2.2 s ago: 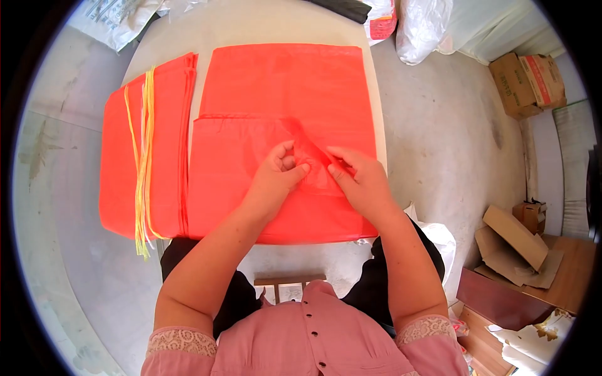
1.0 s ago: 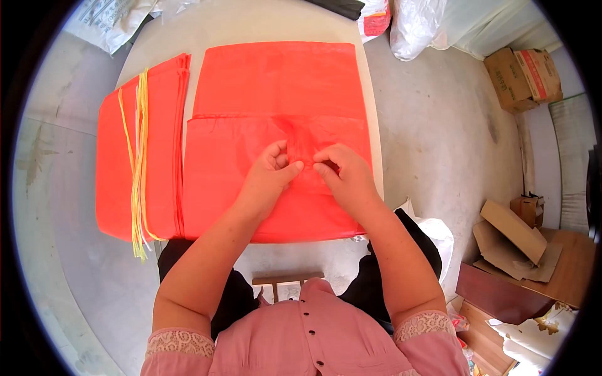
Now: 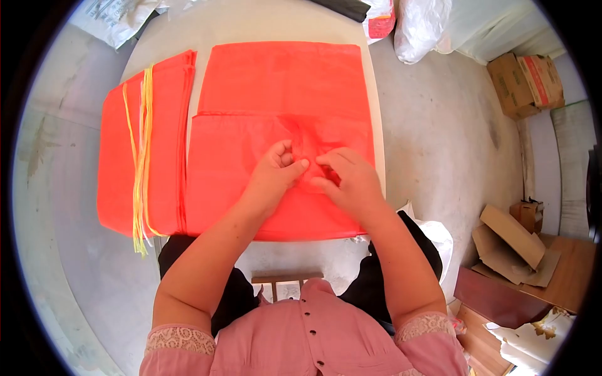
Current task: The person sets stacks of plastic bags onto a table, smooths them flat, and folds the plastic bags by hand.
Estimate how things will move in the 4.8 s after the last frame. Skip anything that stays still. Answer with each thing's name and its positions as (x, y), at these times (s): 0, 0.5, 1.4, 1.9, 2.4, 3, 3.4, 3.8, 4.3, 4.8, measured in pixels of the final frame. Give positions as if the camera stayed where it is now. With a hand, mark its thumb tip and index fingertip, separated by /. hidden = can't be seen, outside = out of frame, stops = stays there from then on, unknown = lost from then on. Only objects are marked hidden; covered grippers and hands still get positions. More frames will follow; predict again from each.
right hand: (324, 172)/(325, 161) (324, 165)/(326, 162) (366, 141)/(369, 135) (320, 173)/(322, 168) (316, 175)/(319, 162) (315, 176)/(320, 163) (320, 167)/(324, 165) (316, 174)/(322, 156) (311, 175)/(316, 164) (317, 167)/(320, 161)

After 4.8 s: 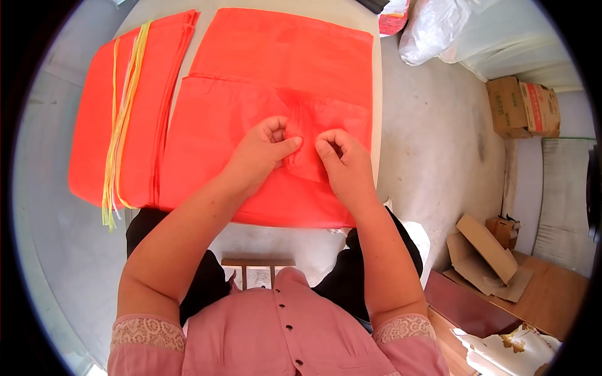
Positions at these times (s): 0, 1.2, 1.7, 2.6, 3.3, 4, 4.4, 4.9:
left hand: (299, 138)/(299, 127) (297, 136)/(296, 128) (300, 135)/(298, 123) (300, 139)/(301, 127) (299, 142)/(295, 108) (299, 142)/(307, 124) (300, 140)/(300, 110) (299, 140)/(285, 102)
right hand: (313, 148)/(317, 144) (309, 151)/(313, 144) (317, 143)/(316, 143) (310, 155)/(315, 137) (320, 144)/(327, 146) (360, 123)/(368, 119) (318, 155)/(325, 137) (312, 155)/(323, 133)

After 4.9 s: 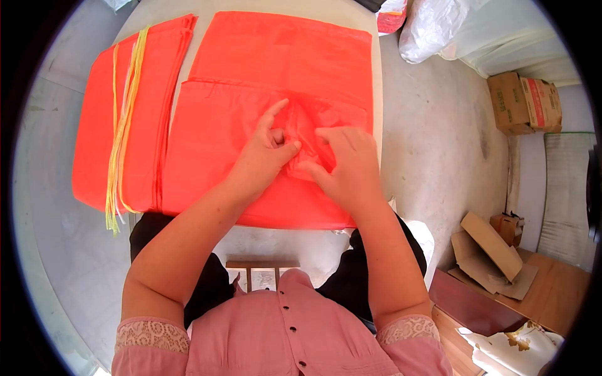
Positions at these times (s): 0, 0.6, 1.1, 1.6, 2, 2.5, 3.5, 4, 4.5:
left hand: (300, 142)/(284, 104) (298, 143)/(288, 114) stops
right hand: (312, 156)/(323, 134) (309, 158)/(325, 130) (355, 132)/(361, 124) (305, 162)/(315, 139) (312, 154)/(318, 140) (316, 153)/(327, 128) (312, 151)/(316, 147) (308, 160)/(318, 128) (338, 143)/(352, 124)

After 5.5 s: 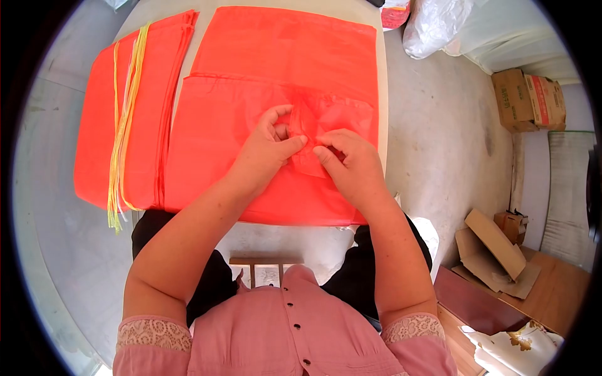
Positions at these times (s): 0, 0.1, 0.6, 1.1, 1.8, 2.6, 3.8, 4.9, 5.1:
right hand: (319, 150)/(323, 142) (322, 148)/(324, 141) (343, 140)/(341, 114) (357, 132)/(360, 112) (308, 158)/(317, 128) (312, 157)/(317, 133) (309, 158)/(318, 134) (325, 146)/(337, 120) (348, 128)/(363, 107)

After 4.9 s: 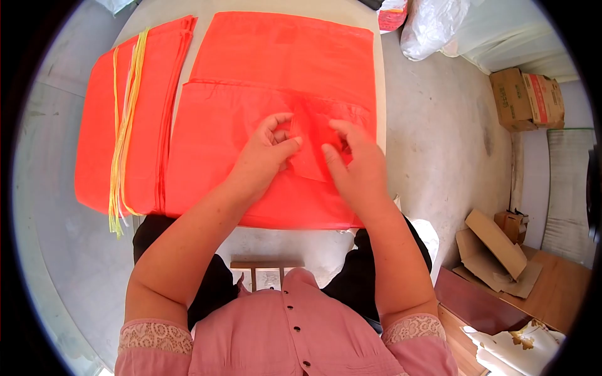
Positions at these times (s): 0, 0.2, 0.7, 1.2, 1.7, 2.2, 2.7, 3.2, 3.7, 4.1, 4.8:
left hand: (300, 138)/(293, 118) (301, 140)/(294, 119) (299, 136)/(292, 119) (301, 141)/(294, 118) (304, 141)/(296, 120) (297, 132)/(295, 120) (302, 137)/(296, 119) (304, 140)/(297, 120) (301, 138)/(292, 121) (304, 142)/(296, 120) (295, 137)/(297, 134)
right hand: (323, 151)/(334, 124) (345, 133)/(359, 112) (314, 154)/(318, 135) (302, 170)/(310, 131) (340, 144)/(351, 117) (322, 148)/(321, 129) (322, 148)/(322, 132) (329, 154)/(342, 127) (315, 158)/(320, 133) (307, 167)/(319, 129) (351, 136)/(359, 114)

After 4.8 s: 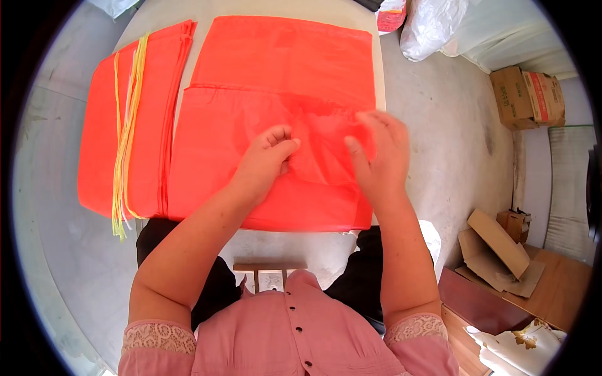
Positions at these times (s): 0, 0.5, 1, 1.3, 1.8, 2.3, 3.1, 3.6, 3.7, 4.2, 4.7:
right hand: (350, 138)/(359, 117) (311, 162)/(319, 136) (315, 159)/(323, 131) (310, 164)/(323, 129) (326, 152)/(329, 146) (349, 134)/(359, 121) (314, 167)/(324, 132) (350, 146)/(355, 139) (354, 141)/(362, 132) (316, 162)/(320, 140) (312, 176)/(323, 138)

